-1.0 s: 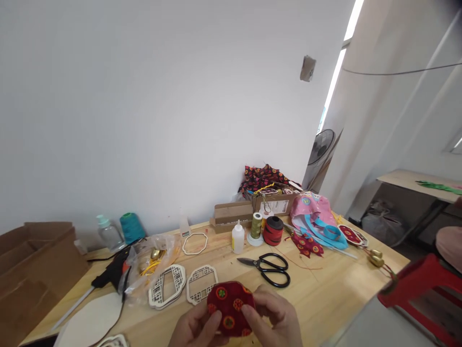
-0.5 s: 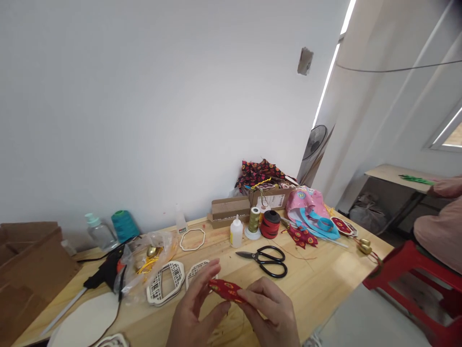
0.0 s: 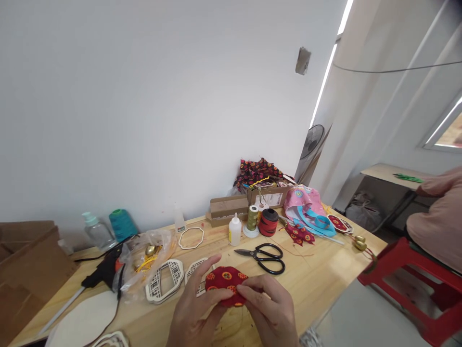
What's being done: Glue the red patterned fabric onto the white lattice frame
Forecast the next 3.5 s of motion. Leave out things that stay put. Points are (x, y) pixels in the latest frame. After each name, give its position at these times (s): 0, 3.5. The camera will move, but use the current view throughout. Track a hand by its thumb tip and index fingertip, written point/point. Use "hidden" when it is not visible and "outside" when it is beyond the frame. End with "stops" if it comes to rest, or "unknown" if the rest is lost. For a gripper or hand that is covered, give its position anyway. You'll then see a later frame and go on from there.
red patterned fabric piece: (227, 286) (210, 329)
left hand: (224, 295)/(234, 296) outside

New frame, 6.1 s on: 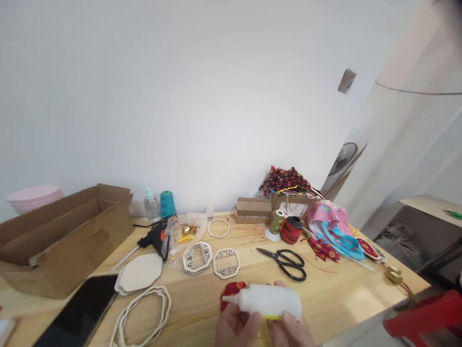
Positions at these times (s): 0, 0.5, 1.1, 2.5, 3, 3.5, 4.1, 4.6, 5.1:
glue bottle with yellow label: (267, 302) (303, 291) (291, 279) (250, 237) stops
white lattice frame: (227, 263) (227, 263) (227, 263) (215, 259) (226, 254) (240, 258) (235, 256) (230, 264) (221, 276)
right hand: (286, 312)/(275, 291) (313, 283)/(299, 280) (298, 278)/(294, 273) (254, 239)/(245, 242) (224, 276)/(225, 263) (253, 259)/(248, 266) (245, 262)/(240, 269) (244, 280)/(237, 273) (229, 305)/(238, 271)

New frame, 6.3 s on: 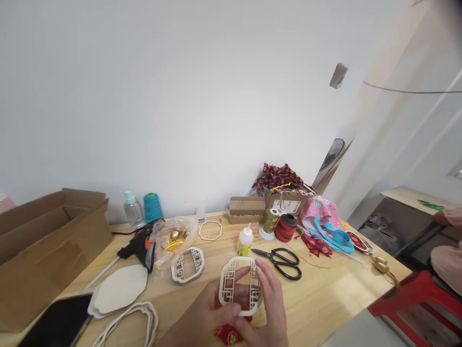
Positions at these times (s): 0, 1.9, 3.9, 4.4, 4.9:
glue bottle with yellow label: (245, 241) (245, 241) (244, 243) (243, 243) (254, 244)
right hand: (234, 309)/(258, 269) (236, 321)/(258, 261) (243, 253)/(250, 230) (244, 249)/(246, 231) (261, 241)/(256, 230)

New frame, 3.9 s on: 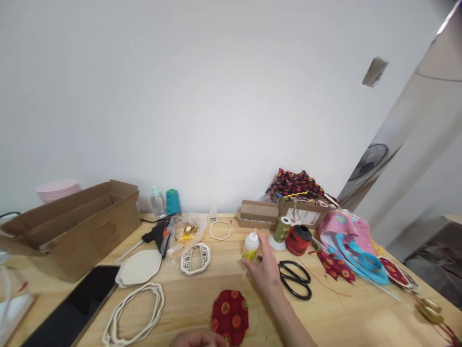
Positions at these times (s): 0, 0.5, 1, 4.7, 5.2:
glue bottle with yellow label: (250, 248) (252, 247) (264, 251) (250, 246) (250, 246)
right hand: (247, 257)/(257, 235) (248, 253)/(252, 235) (266, 248)/(263, 236) unknown

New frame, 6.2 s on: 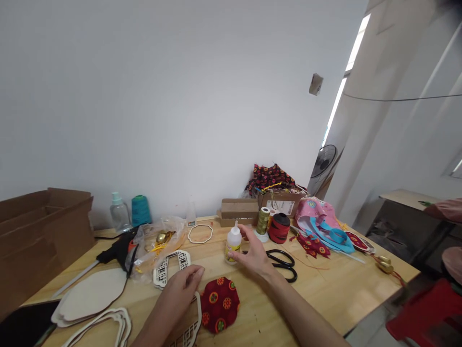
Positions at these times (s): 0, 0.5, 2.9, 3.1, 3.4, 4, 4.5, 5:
red patterned fabric piece: (219, 304) (219, 304) hidden (222, 285) stops
glue bottle with yellow label: (233, 245) (235, 245) (261, 230) (258, 232) (259, 232) (243, 220) (240, 234) (240, 232)
left hand: (205, 267)/(207, 276) (202, 268)/(204, 267) unknown
right hand: (231, 252)/(237, 228) (231, 256)/(233, 235) (269, 225)/(266, 223) (263, 229)/(262, 225) (264, 225)/(260, 227) (243, 216)/(242, 222) (228, 245)/(236, 239) (228, 242)/(236, 238)

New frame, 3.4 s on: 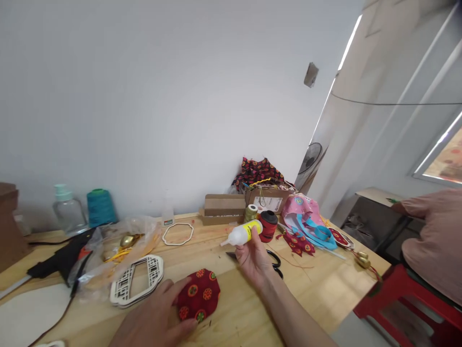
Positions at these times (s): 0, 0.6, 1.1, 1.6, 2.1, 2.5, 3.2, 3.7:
glue bottle with yellow label: (244, 233) (226, 221) (222, 235) (222, 234) (222, 239) (219, 241) (220, 240) (226, 234)
left hand: (188, 314)/(194, 276) (189, 318)/(196, 276) (189, 318)/(192, 282) (192, 318)/(195, 286) (178, 300)/(182, 296) (195, 274)/(197, 281) (192, 279)/(186, 296) unknown
right hand: (250, 226)/(245, 228) (227, 216)/(225, 222) (207, 250)/(218, 241) (208, 247)/(218, 241) (213, 238)/(218, 238) (214, 239)/(214, 240) (217, 236)/(216, 237) (225, 228)/(222, 232)

